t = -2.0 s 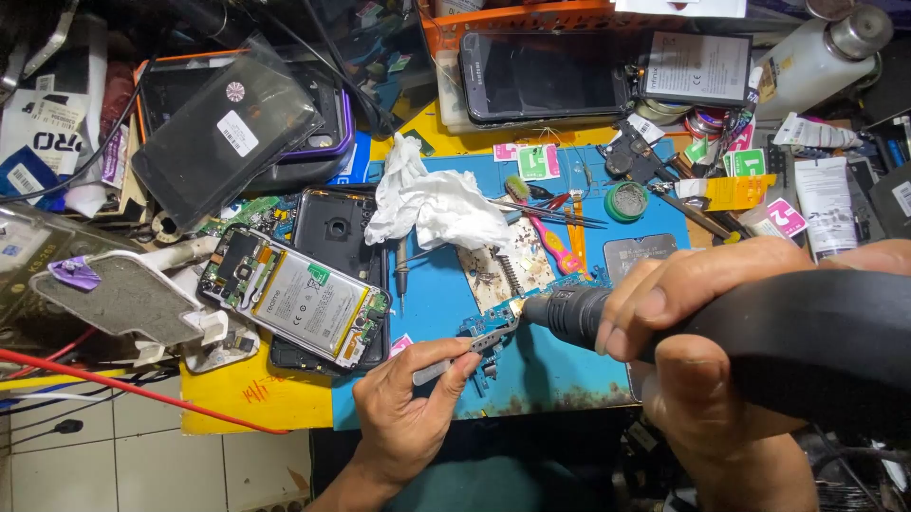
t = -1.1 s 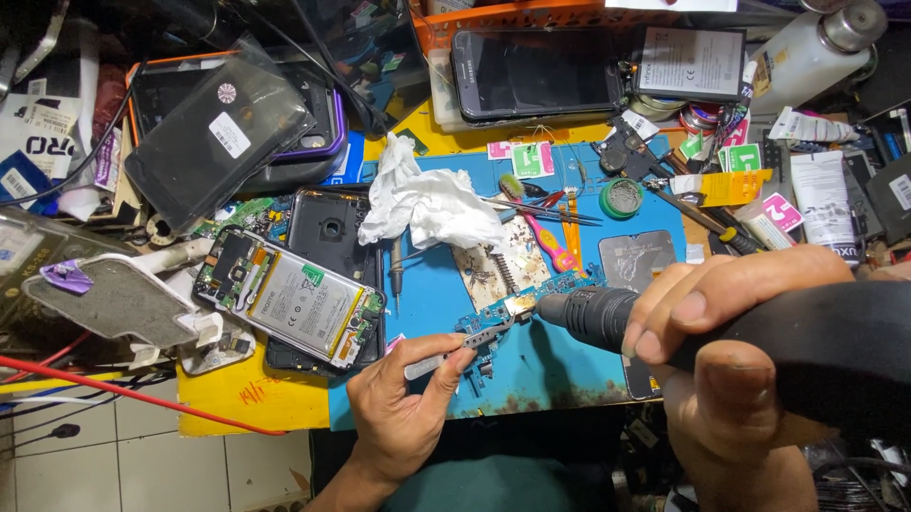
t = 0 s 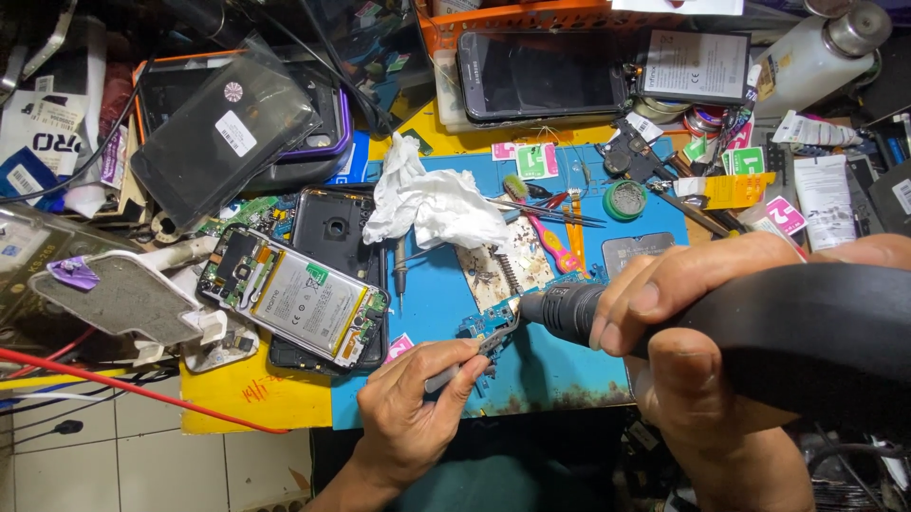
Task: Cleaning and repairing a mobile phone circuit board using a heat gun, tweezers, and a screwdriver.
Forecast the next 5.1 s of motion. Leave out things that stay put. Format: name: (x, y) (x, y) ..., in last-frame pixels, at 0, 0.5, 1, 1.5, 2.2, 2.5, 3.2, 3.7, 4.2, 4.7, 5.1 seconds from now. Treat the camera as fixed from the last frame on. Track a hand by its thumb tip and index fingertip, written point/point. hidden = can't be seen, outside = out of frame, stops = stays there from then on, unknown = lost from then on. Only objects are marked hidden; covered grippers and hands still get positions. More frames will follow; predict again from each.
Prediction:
black hot air gun: (733, 319) (744, 323) (742, 325) (738, 328) (742, 326) (739, 322) (753, 329) (756, 336) (776, 333) (789, 343) (792, 340)
right hand: (679, 345)/(663, 299) (701, 347)/(683, 306) (710, 357)/(680, 310) (699, 356)/(678, 316) (703, 356)/(680, 308) (703, 351)/(680, 308) (725, 359)/(700, 310) (724, 368)/(695, 324) (758, 360)/(730, 312) (778, 367)/(747, 324) (780, 357)/(748, 316)

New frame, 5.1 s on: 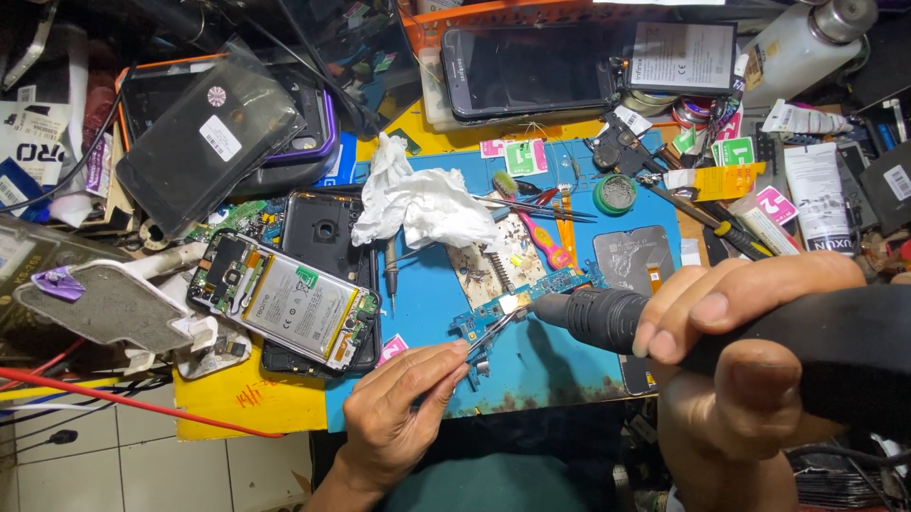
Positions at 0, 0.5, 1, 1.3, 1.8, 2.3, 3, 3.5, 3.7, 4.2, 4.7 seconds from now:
black hot air gun: (769, 333) (763, 336) (768, 331) (761, 336) (776, 332) (774, 341) (757, 338) (758, 339) (761, 337) (752, 331) (748, 330)
curved metal tweezers: (467, 353) (467, 353) (466, 355) (465, 356) (466, 356) (465, 352) (454, 349) (450, 343) stops
left hand: (470, 375)/(463, 354) (469, 377)/(463, 355) (468, 378)/(461, 355) (469, 377)/(462, 357) (468, 376)/(463, 355) (464, 374)/(461, 353) (452, 365)/(446, 340) (448, 352)/(446, 333) stops
right hand: (754, 351)/(729, 310) (752, 364)/(726, 319) (761, 355)/(730, 310) (750, 364)/(724, 316) (774, 360)/(742, 311) (759, 369)/(734, 323) (739, 365)/(714, 317) (743, 363)/(720, 316) (748, 365)/(720, 316) (731, 359)/(707, 309) (733, 358)/(704, 309)

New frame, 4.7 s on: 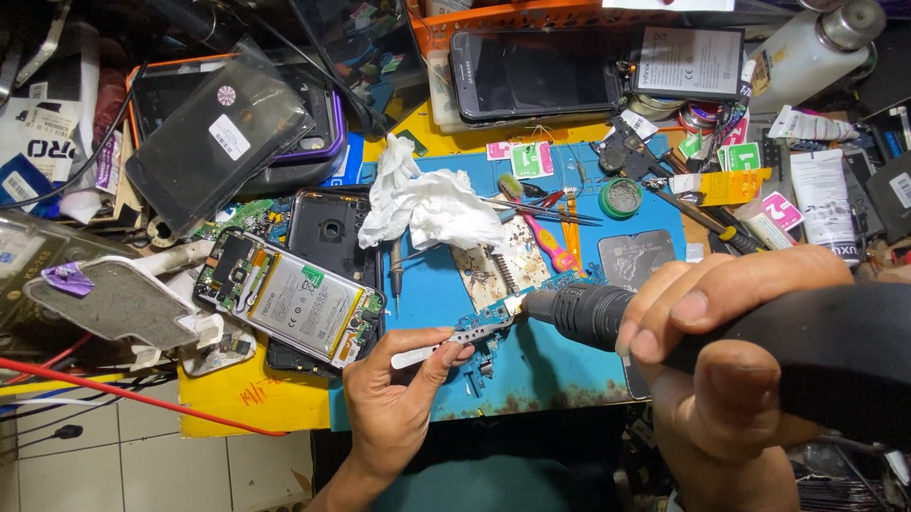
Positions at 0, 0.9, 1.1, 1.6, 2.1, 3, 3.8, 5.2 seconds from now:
black hot air gun: (754, 333) (740, 312) (757, 315) (751, 316) (750, 316) (750, 331) (763, 343) (721, 311)
right hand: (740, 360)/(710, 311) (716, 339)/(688, 295) (736, 334)/(702, 298) (735, 343)/(700, 297) (724, 337)/(701, 301) (727, 351)/(700, 311) (740, 370)/(725, 323) (669, 330)/(652, 297)

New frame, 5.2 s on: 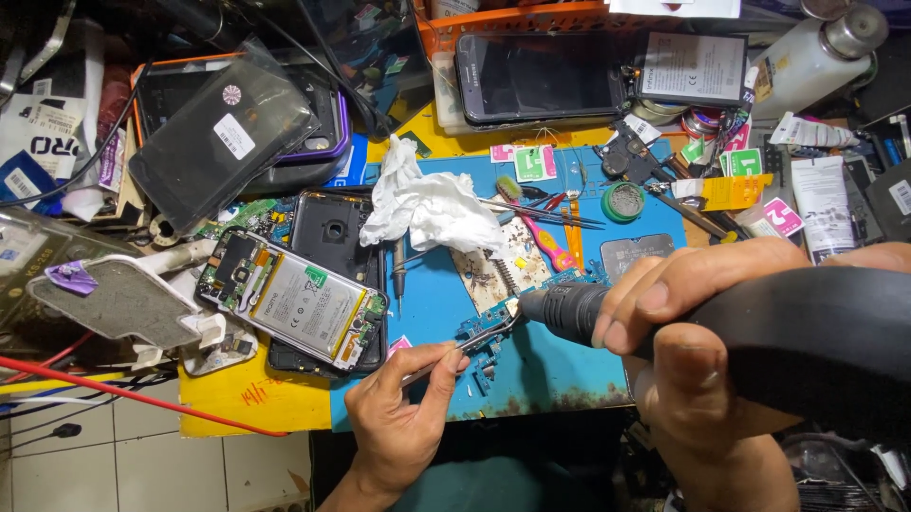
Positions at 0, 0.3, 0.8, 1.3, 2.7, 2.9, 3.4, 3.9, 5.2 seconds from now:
black hot air gun: (733, 319) (716, 309) (712, 307) (723, 309) (726, 315) (727, 314) (726, 316) (724, 313) (721, 320)
curved metal tweezers: (458, 351) (459, 350) (459, 352) (458, 348) (455, 309) (449, 306) (446, 297) (450, 285) (438, 273)
left hand: (455, 360)/(450, 350) (456, 362)/(451, 349) (455, 363)/(450, 350) (453, 360)/(451, 349) (455, 305)/(458, 305) (449, 303)/(451, 302) (446, 292)/(448, 291) (453, 279)/(460, 277) (440, 259)/(433, 263)
right hand: (683, 337)/(663, 304) (647, 329)/(640, 290) (642, 328)/(635, 294) (660, 327)/(653, 291) (664, 327)/(658, 296) (667, 330)/(653, 299) (667, 334)/(661, 299) (663, 336)/(654, 304) (682, 345)/(663, 305)

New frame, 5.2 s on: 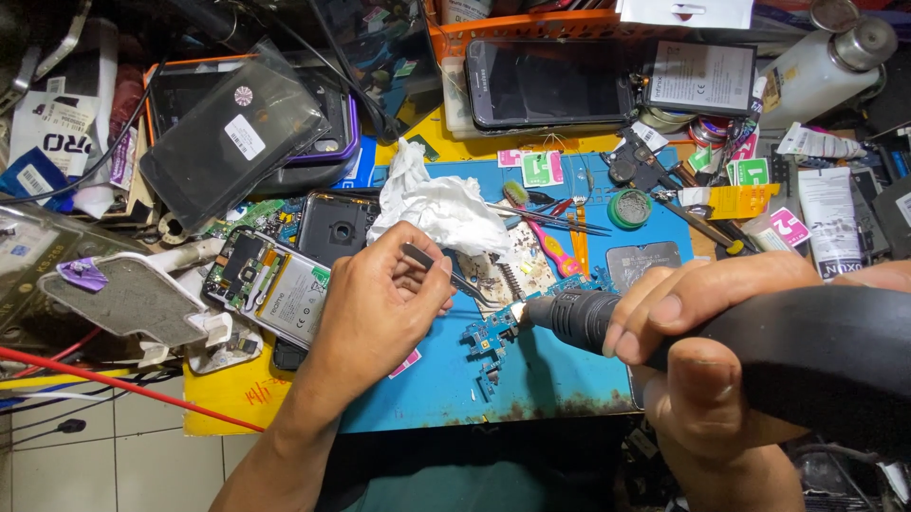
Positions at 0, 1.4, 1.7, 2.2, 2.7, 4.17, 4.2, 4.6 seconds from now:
black hot air gun: (740, 333) (736, 320) (728, 321) (727, 319) (711, 324) (716, 312) (717, 312) (756, 314)
right hand: (702, 357)/(679, 316) (679, 337)/(666, 309) (678, 340)/(666, 302) (675, 342)/(663, 305) (646, 350)/(638, 301) (639, 325)/(628, 299) (640, 326)/(629, 297) (693, 321)/(668, 299)

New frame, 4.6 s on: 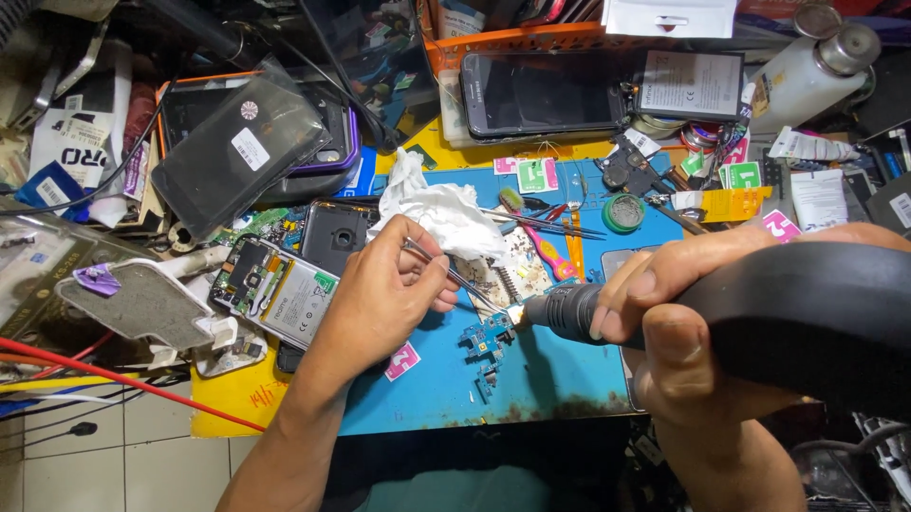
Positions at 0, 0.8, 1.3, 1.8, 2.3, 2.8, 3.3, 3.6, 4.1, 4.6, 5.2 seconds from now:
black hot air gun: (726, 303) (750, 302) (748, 301) (762, 303) (756, 310) (756, 308) (755, 308) (764, 310) (760, 314) (762, 317) (771, 318)
curved metal tweezers: (451, 274) (457, 270) (453, 260) (461, 265) (463, 275) (468, 274) (467, 269) (460, 263) (463, 266) (458, 260) (468, 262)
left hand: (446, 258)/(440, 259) (450, 251)/(443, 245) (448, 248)/(444, 244) (459, 253)/(448, 252) (452, 262)/(447, 262) (461, 261)/(456, 257) (457, 253)/(455, 257) (451, 243)/(446, 250) (464, 253)/(453, 251) (457, 243)/(446, 244) (471, 248)/(460, 244)
right hand: (665, 310)/(649, 293) (688, 306)/(663, 292) (689, 307)/(672, 287) (701, 309)/(677, 295) (691, 324)/(678, 296) (701, 321)/(687, 295) (706, 321)/(689, 290) (729, 319)/(710, 294) (718, 324)/(704, 299) stops

